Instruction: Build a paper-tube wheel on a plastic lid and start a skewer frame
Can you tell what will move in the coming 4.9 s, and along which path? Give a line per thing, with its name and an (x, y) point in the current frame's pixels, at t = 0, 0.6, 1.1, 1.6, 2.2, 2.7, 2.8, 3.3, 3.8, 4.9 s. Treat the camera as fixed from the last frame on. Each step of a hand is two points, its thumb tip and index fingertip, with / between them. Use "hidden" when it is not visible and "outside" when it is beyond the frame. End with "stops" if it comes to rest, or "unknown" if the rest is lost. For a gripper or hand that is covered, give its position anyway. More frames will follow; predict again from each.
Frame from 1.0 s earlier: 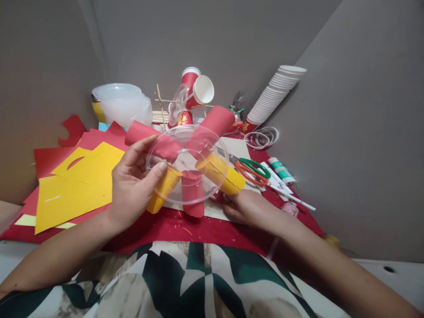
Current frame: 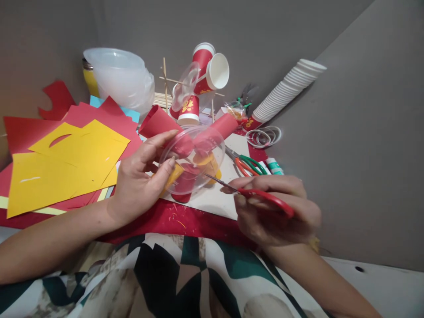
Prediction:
red and yellow paper-tube wheel with clear lids: (191, 159) (187, 158) (185, 157) (182, 157) (183, 156) (183, 156) (182, 155) (188, 160) (189, 155) (182, 161)
small red-handled scissors: (250, 193) (218, 182) (203, 176) (198, 173) (222, 152) (218, 157) (219, 151) (242, 183) (228, 199) (244, 234)
left hand: (178, 166)/(174, 133) (176, 164)/(179, 137) (176, 162)/(178, 136) (177, 159)/(177, 135) (179, 160)/(179, 137) (180, 159)/(180, 135) (180, 159)/(180, 136) (178, 157)/(176, 136) (174, 151)/(171, 131) (173, 161)/(168, 135)
right hand: (229, 198)/(240, 202) (215, 189)/(220, 195) (208, 185)/(206, 186) (210, 187)/(203, 191) (219, 153)/(229, 151) (214, 158)/(223, 150) (216, 151)/(226, 144) (240, 193)/(253, 197) (225, 210)/(221, 212) (237, 238)/(234, 237)

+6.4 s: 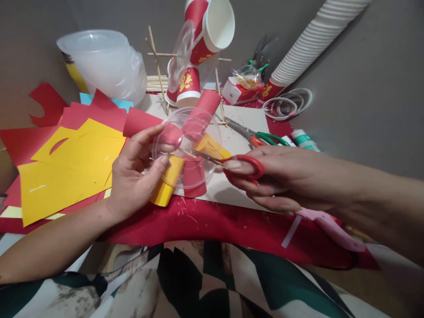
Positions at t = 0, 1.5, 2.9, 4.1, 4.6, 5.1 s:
red and yellow paper-tube wheel with clear lids: (186, 149) (184, 156) (178, 160) (187, 157) (186, 155) (196, 151)
small red-handled scissors: (229, 164) (221, 167) (211, 158) (218, 171) (220, 172) (252, 174)
left hand: (172, 159)/(165, 128) (177, 162)/(173, 138) (171, 163)/(173, 140) (135, 149)/(138, 155) unknown
right hand: (222, 165)/(257, 187) (224, 173)/(260, 164) (268, 153)/(258, 171) (224, 179)/(241, 186) (226, 177)/(243, 187) (255, 185)/(289, 194)

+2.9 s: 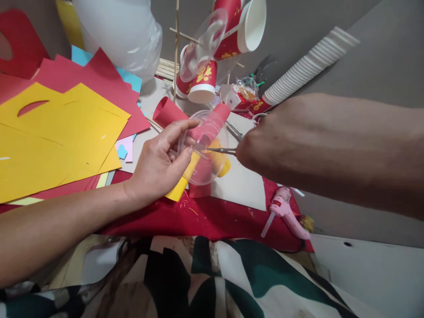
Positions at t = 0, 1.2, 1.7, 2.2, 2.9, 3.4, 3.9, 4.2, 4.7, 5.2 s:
red and yellow paper-tube wheel with clear lids: (201, 148) (201, 148) (203, 145) (217, 142) (245, 137) (233, 141) (231, 142) (227, 144) (221, 146) (225, 152)
small red-handled scissors: (230, 151) (231, 166) (234, 166) (270, 170) (293, 176) (278, 176) (278, 176) (275, 176) (273, 180) (272, 183)
left hand: (191, 150)/(200, 125) (167, 125)/(163, 133) unknown
right hand: (291, 152)/(283, 168) (238, 173)/(251, 182) (241, 171)/(253, 183) (274, 180)/(300, 191) (301, 188)/(319, 201) (287, 186)/(300, 199) (285, 187)/(298, 199) (282, 187)/(293, 201) (280, 190)/(294, 202) (279, 193)/(296, 208)

